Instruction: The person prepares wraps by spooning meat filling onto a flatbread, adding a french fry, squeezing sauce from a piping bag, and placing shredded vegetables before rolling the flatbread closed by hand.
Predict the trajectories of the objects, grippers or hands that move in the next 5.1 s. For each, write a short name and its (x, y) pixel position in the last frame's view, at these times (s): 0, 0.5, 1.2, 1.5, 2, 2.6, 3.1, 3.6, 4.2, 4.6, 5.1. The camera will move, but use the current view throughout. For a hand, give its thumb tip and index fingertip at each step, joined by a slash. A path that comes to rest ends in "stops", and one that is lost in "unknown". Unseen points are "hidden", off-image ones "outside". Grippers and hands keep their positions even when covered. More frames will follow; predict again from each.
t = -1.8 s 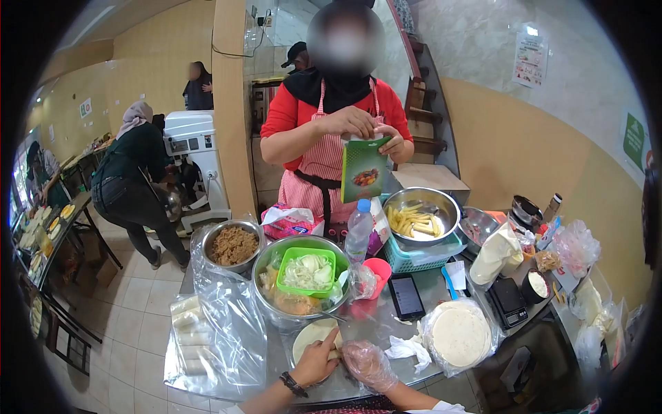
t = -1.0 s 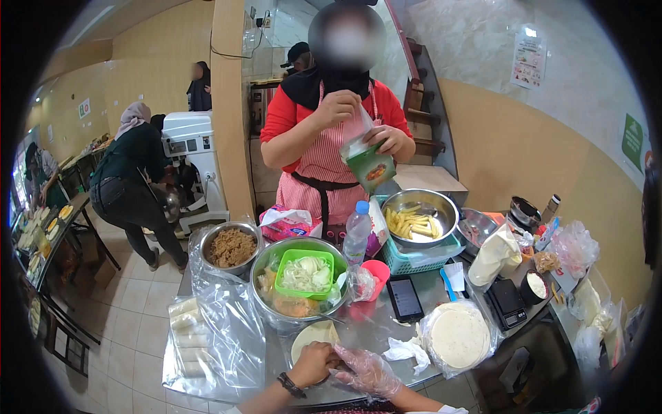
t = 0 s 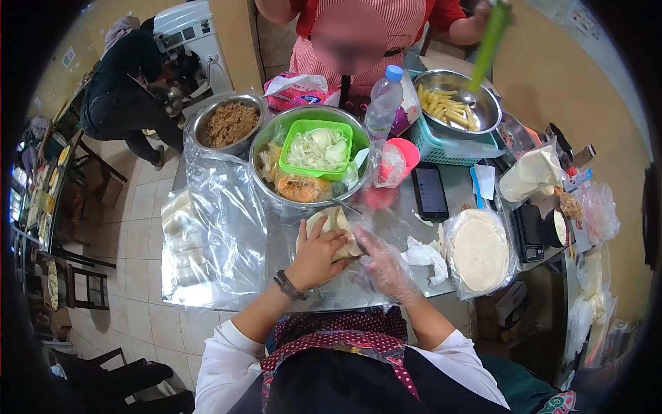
filled flatbread wrap: (333, 232) (324, 240) (323, 243) (325, 242) (326, 240) (328, 235) (330, 233) (328, 229) (321, 224) stops
left hand: (346, 263)/(347, 239) (327, 276)/(321, 261) (306, 270)/(310, 270) (312, 268)/(309, 271) (317, 268)/(310, 269) (327, 272)/(321, 256) (332, 274)/(331, 253) (332, 268)/(329, 248) (328, 266)/(325, 248) unknown
right hand: (362, 265)/(357, 228) (332, 280)/(336, 241) (326, 283)/(316, 255) (326, 280)/(321, 254) (340, 273)/(331, 244) (340, 270)/(335, 247) (342, 268)/(335, 244) (348, 265)/(339, 245) (326, 260)/(322, 246) unknown

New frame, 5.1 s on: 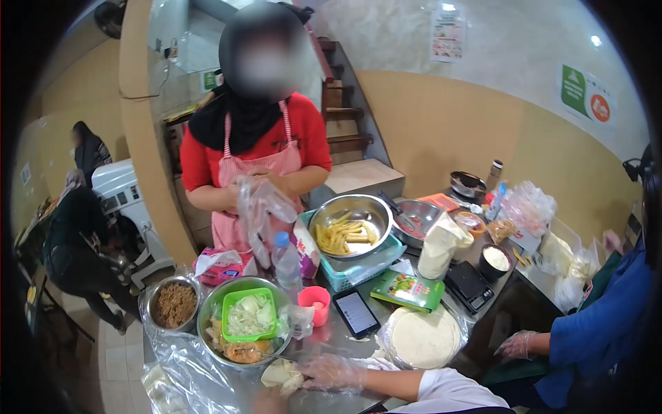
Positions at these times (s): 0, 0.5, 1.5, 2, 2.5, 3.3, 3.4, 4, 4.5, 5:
filled flatbread wrap: (282, 377) (281, 379) (282, 376) (283, 381) (285, 384) (276, 375) (274, 375) (293, 373) outside (313, 395)
left hand: (283, 398)/(279, 387) (284, 399)/(280, 387) (283, 394)/(281, 387) (288, 398)/(281, 385) (285, 402)/(276, 388) (272, 389)/(265, 374) (272, 388)/(265, 373) (288, 389)/(282, 370) outside outside
right hand: (303, 388)/(292, 373) (299, 385)/(296, 377) (308, 388)/(296, 380) (303, 391)/(290, 379) (308, 390)/(297, 383) (300, 376)/(288, 366) (293, 371)/(284, 365) (314, 369)/(295, 363) outside/(305, 407) (323, 401)/(321, 390)

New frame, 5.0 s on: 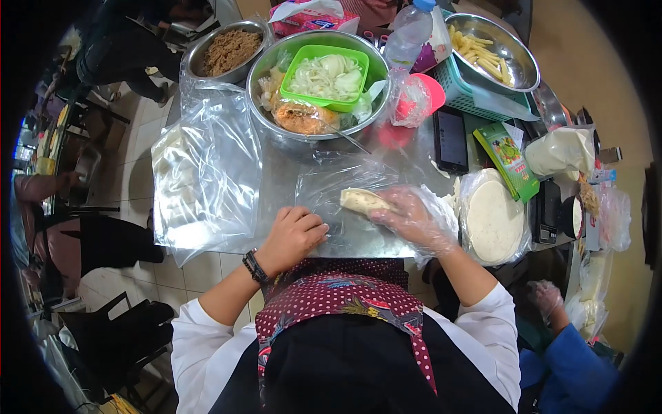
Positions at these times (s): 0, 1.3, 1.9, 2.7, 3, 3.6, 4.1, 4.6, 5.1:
filled flatbread wrap: (364, 202) (337, 230) (327, 226) (337, 207) (334, 221) (329, 220) (345, 231) (348, 232) (352, 233)
small clear plastic wrapping sheet: (346, 197) (344, 205) (350, 200) (349, 192) (343, 200) (332, 202) stops
left hand: (318, 241)/(323, 229) (311, 253)/(313, 244) (315, 225)/(316, 220) (332, 217)/(331, 198) (314, 200)/(306, 182) (295, 191)/(293, 168) (336, 249)/(332, 224) (346, 251)/(329, 231) (340, 231)/(332, 229)
right hand: (372, 216)/(373, 200) (350, 236)/(347, 218) (345, 243)/(339, 220) (348, 220)/(340, 193) (347, 236)/(341, 207) (347, 235)/(337, 204) (338, 188)/(340, 166) (354, 169)/(349, 161) (364, 219)/(353, 205)

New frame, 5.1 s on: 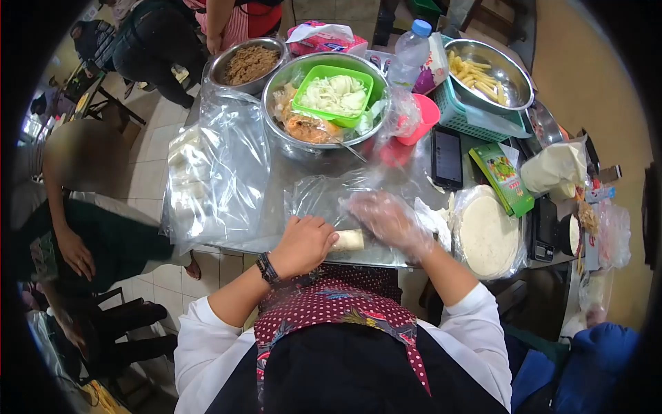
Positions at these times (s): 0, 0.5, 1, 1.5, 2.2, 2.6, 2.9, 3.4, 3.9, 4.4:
filled flatbread wrap: (344, 240) (327, 235) (331, 229) (322, 223) (324, 198) (326, 204) (320, 200) (328, 208) (342, 211) (345, 209)
small clear plastic wrapping sheet: (333, 212) (328, 212) (329, 216) (327, 213) (333, 201) (335, 207) (330, 201) (336, 208) (347, 210) (350, 209)
left hand: (334, 238)/(327, 236) (301, 194)/(298, 181) (323, 239)/(318, 230) (321, 233)/(320, 214) (309, 215)/(305, 192) (324, 218)/(318, 202) (316, 214)/(318, 192) (312, 210)/(314, 201) (314, 214)/(318, 204) (324, 215)/(319, 210)
right hand: (357, 227)/(347, 213) (349, 250)/(334, 229) (351, 235)/(336, 221) (338, 241)/(321, 214) (348, 187)/(340, 177) (342, 210)/(322, 192) (337, 206)/(322, 183) (343, 200)/(344, 195) (375, 207)/(372, 205) (372, 205)/(374, 208)

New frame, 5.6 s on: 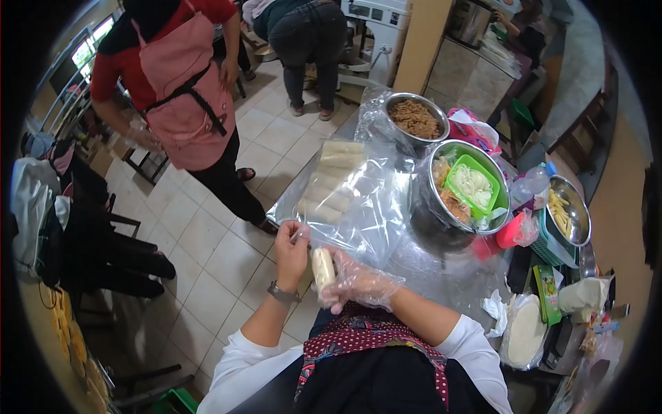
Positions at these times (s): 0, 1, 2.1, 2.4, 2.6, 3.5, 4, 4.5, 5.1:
filled flatbread wrap: (324, 271) (343, 175) stops
small clear plastic wrapping sheet: (324, 271) (343, 175) stops
round flatbread on plastic liner: (523, 331) (523, 331) (523, 331) (523, 331) (521, 331) (521, 332) (540, 343) (550, 307) (473, 288)
left hand: (311, 231)/(303, 227) (321, 248)/(322, 246) (315, 234)/(320, 212) (485, 293)/(491, 281) (511, 319)/(510, 312) (527, 306)/(531, 295) (551, 316)/(558, 301) (536, 284)/(556, 288) (469, 271)/(466, 272)
right hand: (326, 291)/(322, 255) (325, 188)/(355, 172) (480, 306)/(480, 302) (536, 347)/(539, 346) (530, 348)/(535, 351) (529, 339)/(532, 336) (554, 348)/(558, 353) (562, 312)/(573, 289) (498, 290)/(493, 279)

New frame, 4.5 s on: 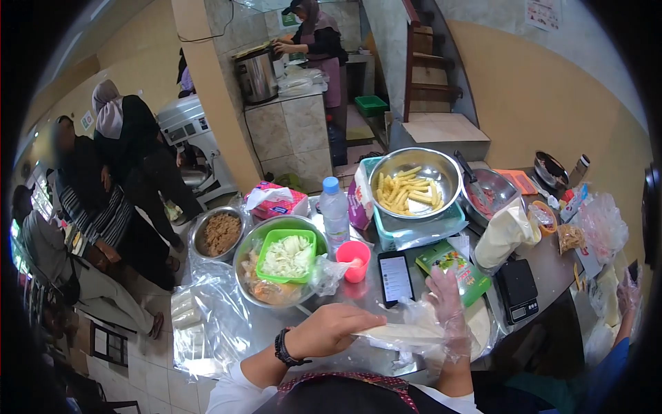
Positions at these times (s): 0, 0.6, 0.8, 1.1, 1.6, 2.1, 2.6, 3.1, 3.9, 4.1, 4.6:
round flatbread on plastic liner: (401, 333) (328, 347) (309, 344) (312, 355) (309, 346) stops
metal spoon: (300, 307) (300, 307) (300, 307) (300, 307) (300, 307) (278, 300) (282, 296) (282, 296) (285, 296) (285, 291) (318, 332)
left hand: (353, 330)/(383, 319) (300, 343)/(305, 342) (284, 342)/(291, 339) (286, 360)/(290, 356) (285, 374)/(289, 368) (264, 320)/(255, 303) (260, 315)/(255, 300) (260, 314)/(257, 300) (261, 318)/(258, 297) (263, 319)/(257, 296) (260, 344)/(257, 329)
right hand: (428, 325)/(441, 280) (358, 334)/(355, 322) (352, 339)/(349, 335) (335, 331)/(341, 328) (324, 350)/(320, 336) (283, 306)/(275, 301) (290, 311)/(275, 305) (289, 293)/(290, 295) (294, 291)/(294, 291) (297, 288)/(297, 288) (338, 328)/(335, 327)

